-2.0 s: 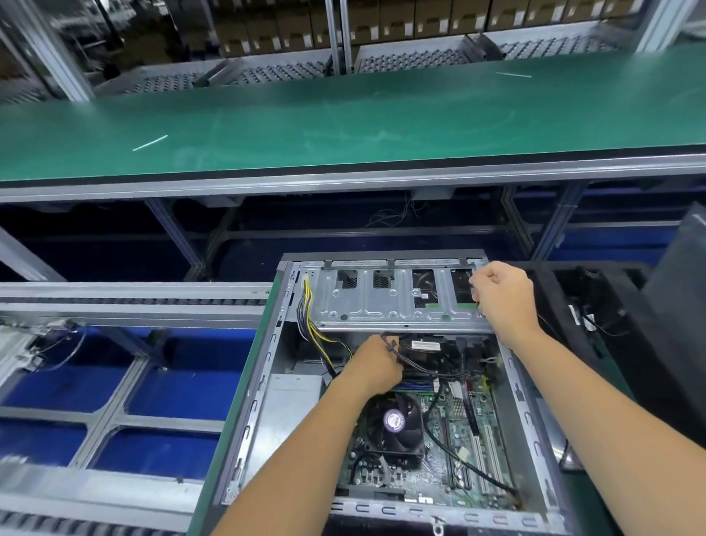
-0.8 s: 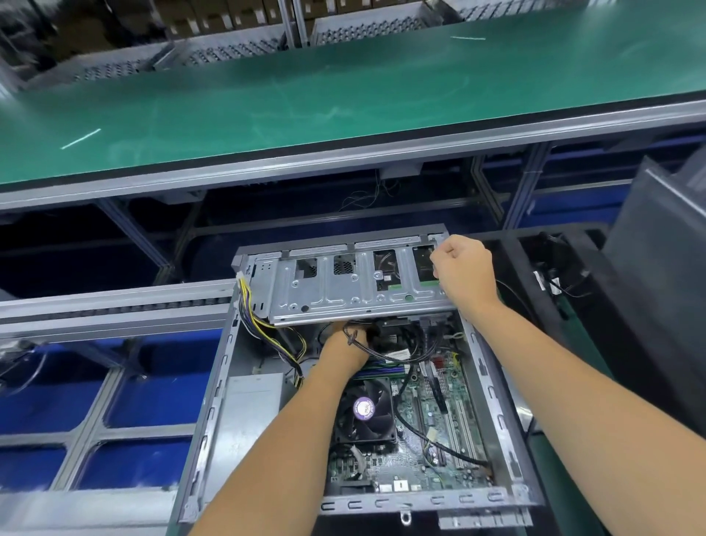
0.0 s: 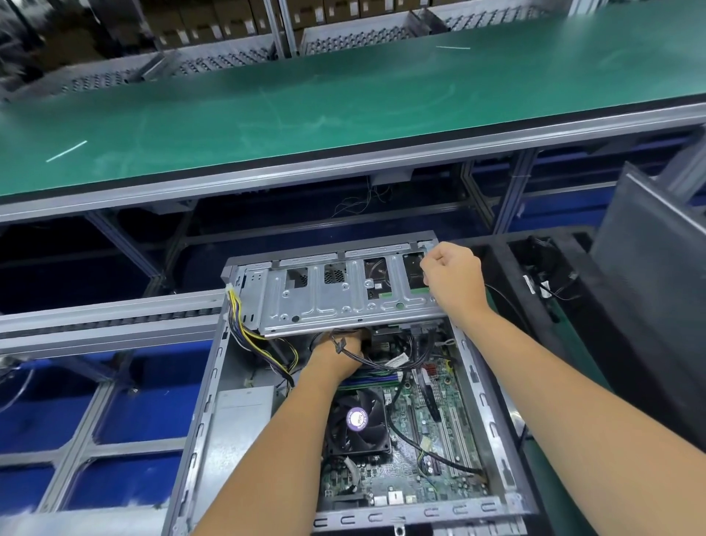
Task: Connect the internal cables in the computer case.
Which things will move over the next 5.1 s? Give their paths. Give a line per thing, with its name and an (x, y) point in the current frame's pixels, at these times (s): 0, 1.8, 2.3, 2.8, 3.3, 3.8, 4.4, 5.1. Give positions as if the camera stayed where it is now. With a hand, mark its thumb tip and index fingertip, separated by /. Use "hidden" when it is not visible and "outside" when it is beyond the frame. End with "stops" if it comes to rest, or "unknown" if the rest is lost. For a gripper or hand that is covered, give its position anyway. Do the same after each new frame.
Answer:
yellow and black power cable bundle: (247, 335) (247, 335) (247, 335) (247, 335) (247, 335) (247, 335) (247, 335) (267, 349)
black cable bundle with white label: (372, 364) (372, 364) (372, 364) (372, 364) (372, 364) (372, 364) (365, 375) (370, 379)

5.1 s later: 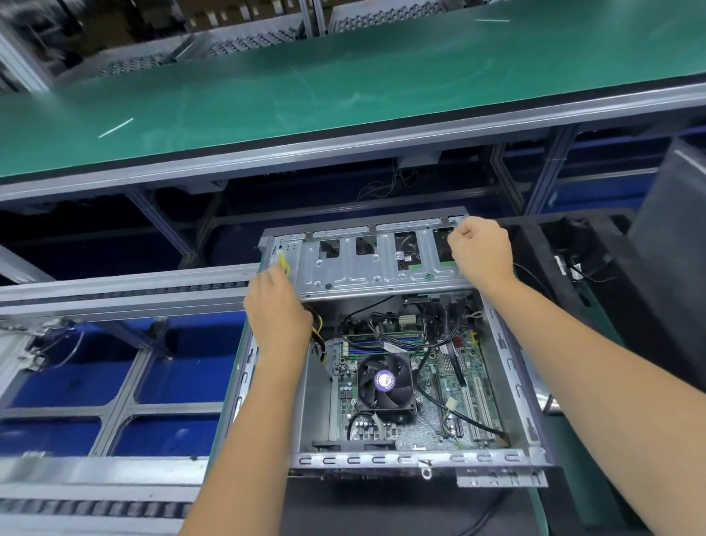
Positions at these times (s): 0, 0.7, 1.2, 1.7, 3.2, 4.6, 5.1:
yellow and black power cable bundle: (304, 308) (347, 318) (335, 336) (350, 329) hidden hidden hidden
left hand: (286, 308)/(280, 280) (339, 323)/(355, 323) (338, 317)/(337, 318) (360, 322)/(362, 325) (392, 302)/(388, 306) (390, 312)/(391, 316) (394, 296)/(391, 302)
right hand: (460, 232)/(456, 245) (457, 235)/(454, 249) (457, 234)/(450, 243) (453, 236)/(447, 244) (451, 235)/(446, 242) (450, 237)/(444, 244) (448, 240)/(443, 245)

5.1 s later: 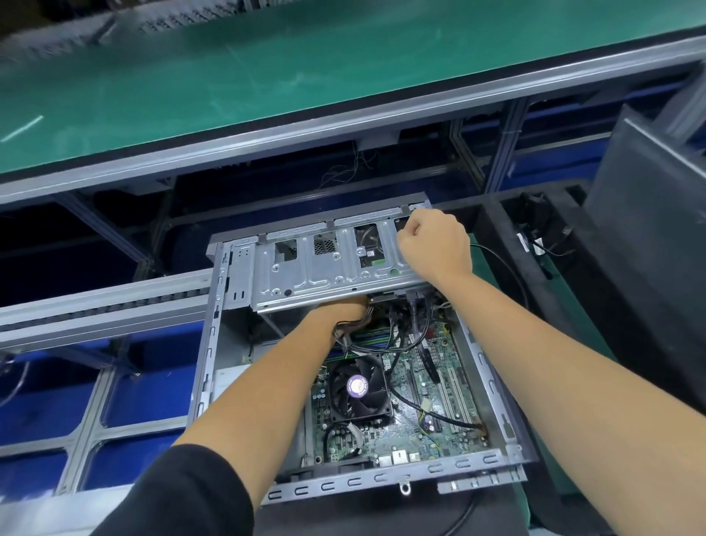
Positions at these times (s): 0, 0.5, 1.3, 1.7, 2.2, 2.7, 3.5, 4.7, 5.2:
yellow and black power cable bundle: hidden hidden (314, 351) (318, 346) (316, 342) (339, 338) stops
left hand: (360, 293)/(356, 302) (371, 305)/(369, 310) (317, 315)/(320, 311) (342, 333)/(318, 336) (313, 321)/(317, 330) (306, 316)/(310, 318) (310, 316)/(305, 330) (337, 313)/(333, 311) (346, 306)/(342, 318)

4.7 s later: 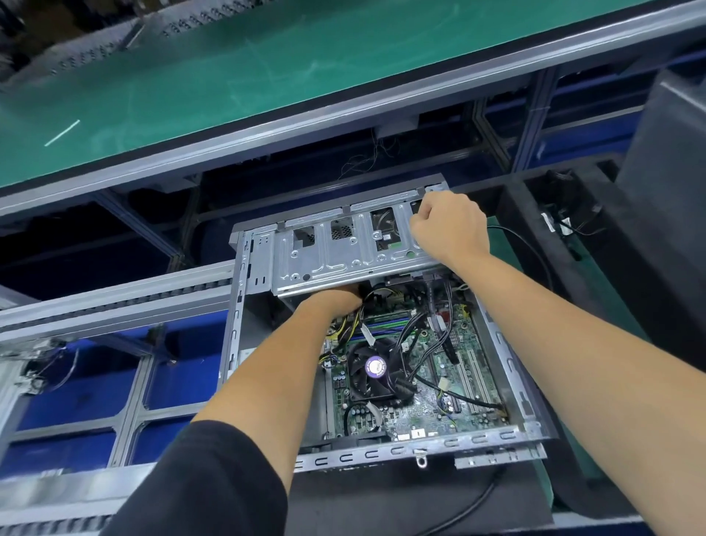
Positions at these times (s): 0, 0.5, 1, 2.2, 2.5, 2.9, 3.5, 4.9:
black cable bundle with white label: (400, 339) (400, 339) (400, 339) (400, 339) (414, 352) (409, 337) (405, 335) (401, 329)
thin fan cable with small white connector: (443, 385) (443, 385) (443, 385) (443, 385) (443, 385) (443, 385) (443, 385) (449, 413)
left hand: (356, 298)/(352, 296) (365, 290)/(360, 303) (360, 291)/(354, 284) (368, 304)/(372, 300) (391, 383)/(420, 359) (429, 358)/(416, 358) (391, 330)/(390, 339) (427, 400)/(427, 406)

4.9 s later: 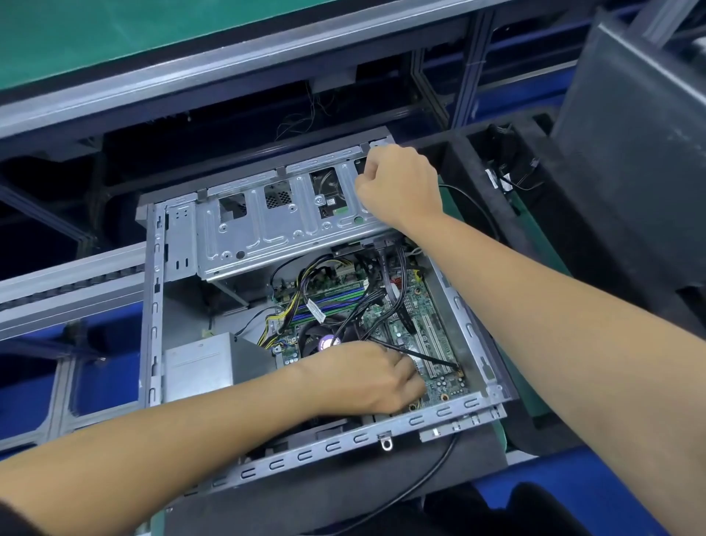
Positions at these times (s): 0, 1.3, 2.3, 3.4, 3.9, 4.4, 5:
thin fan cable with small white connector: (410, 387) (389, 362) (404, 380) (403, 381) (407, 376) stops
left hand: (387, 375)/(387, 381) (387, 349)/(397, 340) (379, 383)/(381, 382) (383, 384)/(380, 380) (381, 378)/(385, 381) (381, 369)/(390, 373) (382, 371)/(396, 375)

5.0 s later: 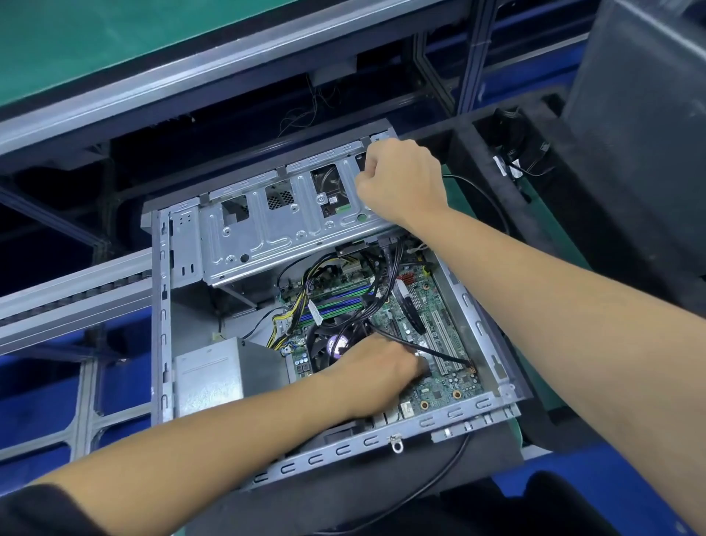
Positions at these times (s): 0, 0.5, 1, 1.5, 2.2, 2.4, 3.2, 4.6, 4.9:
left hand: (391, 369)/(405, 372) (402, 375)/(416, 364) (391, 376)/(406, 374) (392, 367)/(395, 369) (396, 375)/(401, 373) (394, 377)/(397, 378) (401, 370)/(412, 373) (393, 371)/(394, 383) (390, 370)/(396, 379)

